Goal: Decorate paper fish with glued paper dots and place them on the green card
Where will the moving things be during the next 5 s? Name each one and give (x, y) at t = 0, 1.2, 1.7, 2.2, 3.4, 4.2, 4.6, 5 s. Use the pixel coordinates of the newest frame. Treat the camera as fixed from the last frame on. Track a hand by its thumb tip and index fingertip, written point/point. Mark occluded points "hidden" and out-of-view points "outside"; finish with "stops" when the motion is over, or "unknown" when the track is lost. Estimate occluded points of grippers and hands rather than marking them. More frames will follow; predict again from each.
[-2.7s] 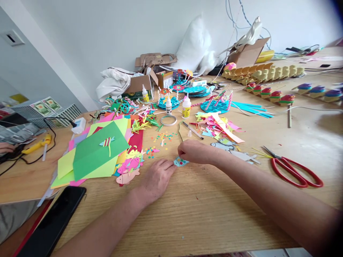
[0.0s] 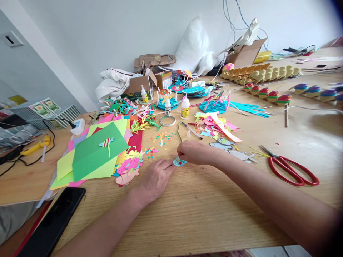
left hand: (170, 172)/(178, 168) (171, 172)/(178, 169) (171, 172)/(178, 168) (169, 170)/(178, 168) (166, 166)/(174, 165) (166, 160)/(167, 155) (169, 162)/(168, 161) (168, 162)/(166, 162)
right hand: (184, 157)/(182, 159) (183, 157)/(181, 160) (183, 158)/(181, 160) (191, 149)/(187, 151) (190, 153)/(188, 154) (190, 150)/(191, 152) (188, 152)/(188, 153) (187, 150)/(176, 150)

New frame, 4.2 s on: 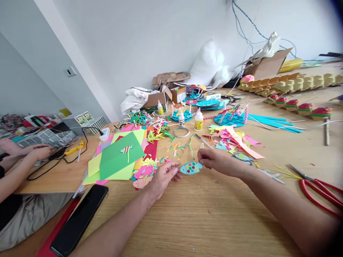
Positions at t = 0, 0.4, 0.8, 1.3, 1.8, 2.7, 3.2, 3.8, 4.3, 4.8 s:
blue paper fish with colored dots: (190, 168) (190, 169) (188, 170) (185, 168) (172, 154) (116, 158) stops
thin green paper strip: (190, 146) (190, 146) (190, 146) (199, 141) (197, 141) (199, 145) stops
left hand: (179, 169)/(181, 165) (182, 171)/(181, 171) (181, 172)/(179, 172) (177, 169)/(175, 169) (164, 159)/(162, 159) (112, 160)/(109, 159) (108, 161)/(108, 158) (161, 153)/(164, 155) (149, 163)/(154, 163) (146, 173)/(152, 170)
right hand: (203, 162)/(204, 164) (201, 164)/(201, 165) (200, 162)/(189, 161) (203, 157)/(201, 160) (207, 160)/(207, 162) (206, 160)/(209, 163) (207, 160)/(209, 163) (199, 169)/(194, 172) (192, 180)/(190, 184) (191, 179)/(190, 183)

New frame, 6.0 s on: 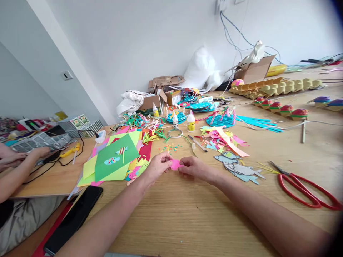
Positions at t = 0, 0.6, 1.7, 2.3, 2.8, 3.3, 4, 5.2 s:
bright pink paper fish: (175, 165) (180, 171) stops
large glue bottle with yellow label: (191, 122) (191, 122) (192, 122) (181, 130) (184, 143) (206, 128) (186, 153) (180, 159)
left hand: (174, 163)/(174, 162) (172, 170)/(176, 168) (180, 187)/(181, 193) (172, 157)/(170, 145) (177, 140)/(178, 135) (176, 165)/(182, 164) (165, 177)/(180, 176) (169, 178)/(181, 178)
right hand: (178, 170)/(181, 173) (187, 172)/(191, 179) (188, 128)/(192, 123) (180, 137)/(177, 131) (186, 159)/(188, 139) (199, 136)/(197, 129) (181, 157)/(185, 154) (176, 164)/(182, 159)

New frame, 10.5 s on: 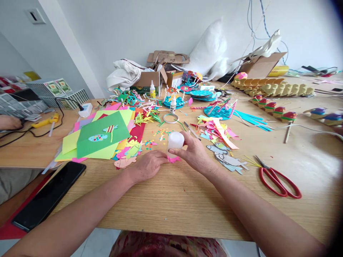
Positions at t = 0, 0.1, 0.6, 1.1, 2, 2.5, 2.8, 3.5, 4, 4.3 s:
left hand: (161, 162)/(172, 162) (162, 162)/(172, 162) (162, 161)/(172, 162) (159, 161)/(171, 162) (168, 170)/(174, 165) stops

